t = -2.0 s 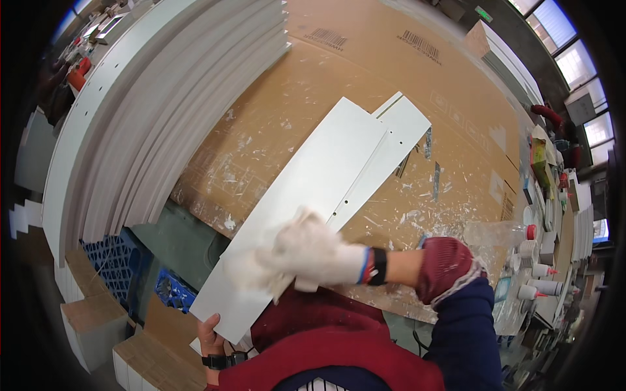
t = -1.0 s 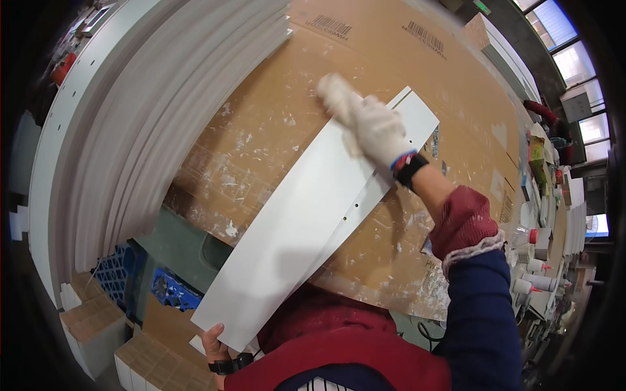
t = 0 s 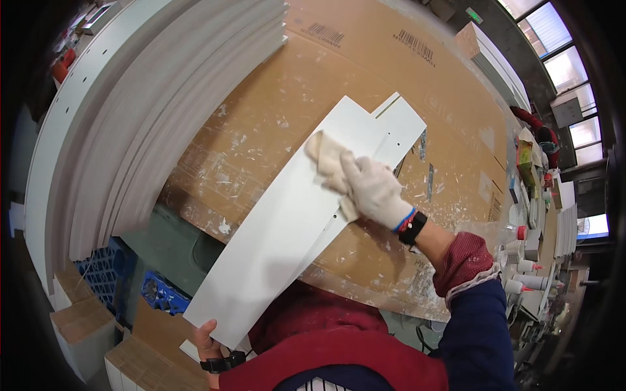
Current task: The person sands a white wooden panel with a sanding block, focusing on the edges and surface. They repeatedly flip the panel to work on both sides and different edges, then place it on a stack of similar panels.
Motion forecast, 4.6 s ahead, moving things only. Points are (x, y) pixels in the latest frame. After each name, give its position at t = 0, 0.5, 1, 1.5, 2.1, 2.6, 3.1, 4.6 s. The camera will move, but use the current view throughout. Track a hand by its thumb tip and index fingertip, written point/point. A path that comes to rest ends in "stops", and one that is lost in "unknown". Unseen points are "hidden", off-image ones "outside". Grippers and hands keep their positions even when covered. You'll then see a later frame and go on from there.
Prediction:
white wooden panel: (288, 207) (278, 237) (260, 248) (258, 252) (244, 273) (267, 247) (283, 217) (273, 194)
cream wiping cloth: (331, 164) (363, 126) (259, 230) (233, 311) (269, 197) (258, 340) (423, 167) (425, 173)
left hand: (212, 322)/(209, 299) (231, 307)/(227, 280) (188, 296)/(215, 271) (183, 295)/(206, 264) (186, 290)/(211, 266) (186, 291)/(213, 268) (223, 310)/(220, 283) (194, 325)/(195, 305)
right hand: (357, 170)/(358, 146) (366, 135)/(367, 116) (275, 241)/(272, 223) (261, 298)/(244, 287) (287, 212)/(285, 192) (293, 338)/(273, 326) (437, 174)/(448, 160) (421, 255)/(422, 247)

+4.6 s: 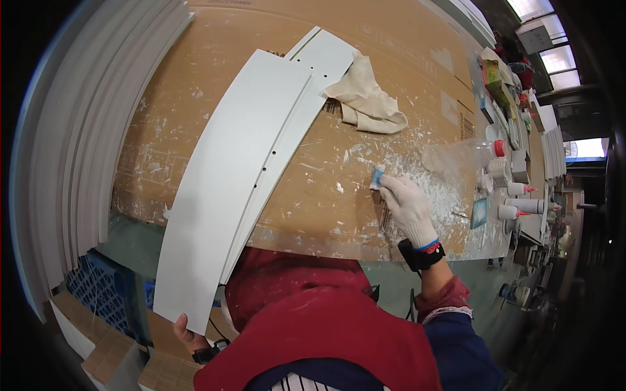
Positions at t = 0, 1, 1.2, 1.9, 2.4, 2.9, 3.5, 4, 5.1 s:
white wooden panel: (223, 164) (130, 159) (143, 153) (212, 173) (234, 179) (231, 177) (229, 183) (222, 206) (62, 207)
cream wiping cloth: (367, 100) (392, 69) (423, 59) (416, 78) stops
thin metal scraper blade: hidden (360, 72) (360, 72) (358, 66) (361, 81) (244, 156) (265, 108) hidden hidden
left hand: (182, 316)/(179, 296) (160, 336)/(154, 316) (163, 330)/(155, 308) (190, 312)/(183, 291) (195, 321)/(186, 298) (192, 320)/(183, 298) (189, 321)/(180, 298) (187, 323)/(173, 300) (85, 360)/(76, 336)
right hand: (384, 190)/(383, 181) (397, 84)/(398, 75) (416, 70)/(422, 56) (361, 71)/(363, 73) (357, 74)/(361, 77) (268, 150)/(256, 144) (291, 100)/(291, 95) (356, 80)/(363, 78) unknown

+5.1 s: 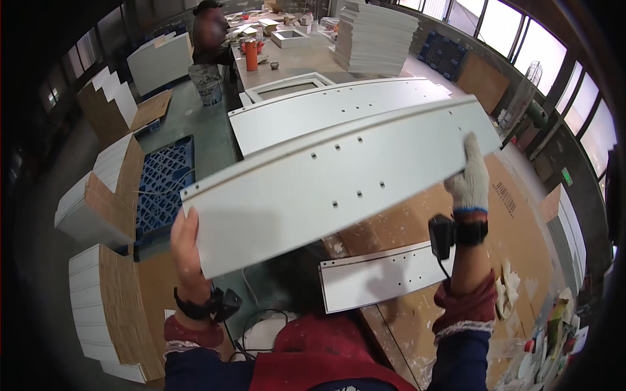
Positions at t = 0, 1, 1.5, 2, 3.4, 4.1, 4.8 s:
white wooden panel: (347, 176) (308, 76) stops
thin metal scraper blade: hidden (481, 273) (481, 273) (472, 269) hidden (473, 224) (313, 252)
left hand: (186, 205)/(207, 195) (238, 211)/(247, 230) (316, 284)/(311, 287) (318, 290)/(307, 290) (298, 301)/(292, 290) (304, 314)/(302, 311) (326, 305)/(327, 305)
right hand: (470, 133)/(458, 128) (417, 239)/(412, 240) (460, 297)/(467, 298) (473, 275)/(477, 280) (477, 244)/(476, 243) (474, 232)/(477, 232) (319, 274)/(318, 267)

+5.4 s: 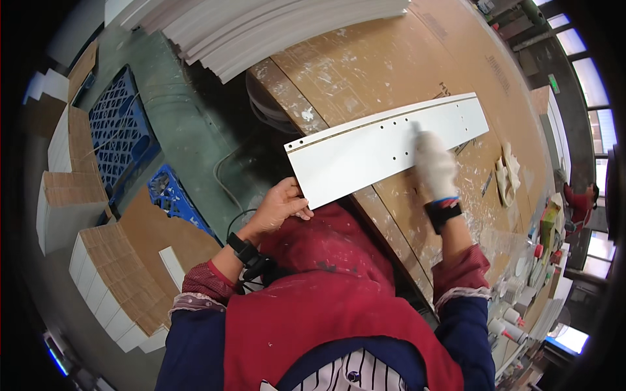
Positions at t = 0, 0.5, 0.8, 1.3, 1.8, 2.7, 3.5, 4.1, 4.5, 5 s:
white wooden panel: (394, 144) (398, 143) (404, 139) (403, 138) (404, 140) (401, 139) (382, 149) (375, 151) stops
thin metal scraper blade: (416, 129) (368, 182) (400, 191) (412, 186) (439, 142) (485, 118) (473, 99) (427, 135) (478, 127) (481, 134)
left hand: (306, 200)/(310, 181) (285, 193)/(312, 161) (292, 186)/(331, 171) (293, 202)/(330, 176) (311, 222)/(331, 185) (301, 231)/(315, 189) (272, 188)/(280, 180) (252, 178)/(258, 178) stops
right hand: (418, 145)/(419, 142) (372, 202)/(370, 197) (398, 204)/(396, 199) (403, 190)/(400, 196) (438, 155)/(438, 155) (486, 124)/(486, 127) (475, 111)/(474, 115) (427, 151)/(424, 147) (473, 142)/(474, 142) (477, 145)/(478, 146)

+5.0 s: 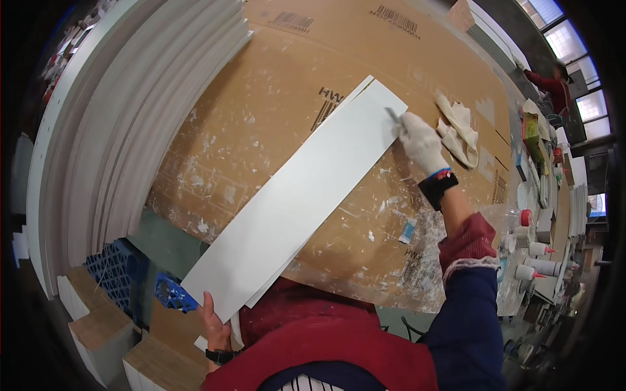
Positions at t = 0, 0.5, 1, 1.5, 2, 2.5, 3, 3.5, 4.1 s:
white wooden panel: (301, 197) (301, 196) (296, 202) (284, 220) (279, 227) (279, 226) (272, 233) (274, 226) (300, 197)
thin metal scraper blade: (393, 115) (397, 112) (257, 272) (287, 209) (267, 246) (265, 257) (312, 156) (269, 181) (222, 211)
left hand: (205, 292)/(208, 282) (207, 290)/(212, 280) (209, 286)/(220, 275) (200, 286)/(226, 263) (203, 278)/(228, 260) (209, 275)/(232, 258) (233, 283)/(237, 260) (251, 293)/(237, 271) (244, 291)/(236, 266)
right hand: (397, 129)/(400, 128) (404, 118)/(409, 118) (277, 274)/(276, 269) (301, 223)/(302, 218) (277, 265)/(278, 261) (280, 274)/(276, 270) (309, 168)/(320, 162) (213, 270)/(209, 265) (242, 215)/(238, 209)

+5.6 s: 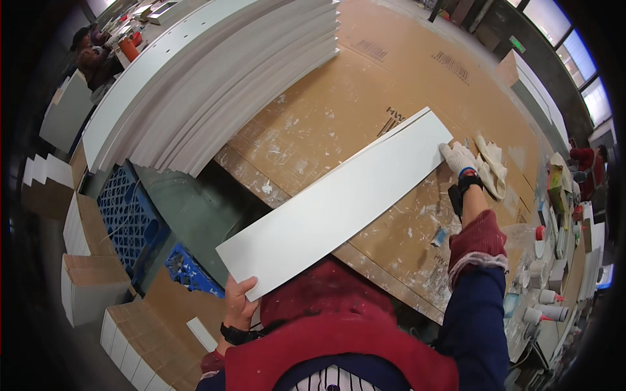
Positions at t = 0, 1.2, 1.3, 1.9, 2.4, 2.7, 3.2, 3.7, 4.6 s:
white wooden panel: (344, 202) (347, 208) (343, 205) (333, 212) (330, 183) (225, 86) (177, 47) (172, 43) (172, 43)
left hand: (255, 280)/(246, 252) (223, 253)/(218, 225) (217, 252)/(222, 231) (202, 257)/(236, 240) (223, 251)/(235, 229) (104, 211)/(123, 185) (66, 154)/(91, 151) (81, 194)/(100, 208) (254, 255)/(257, 250)
right hand: (441, 147)/(450, 151) (425, 199)/(426, 184) (421, 198)/(423, 182) (409, 201)/(400, 189) (429, 163)/(417, 152) (357, 32)/(347, 29) outside (326, 20)/(328, 40) (458, 157)/(466, 161)

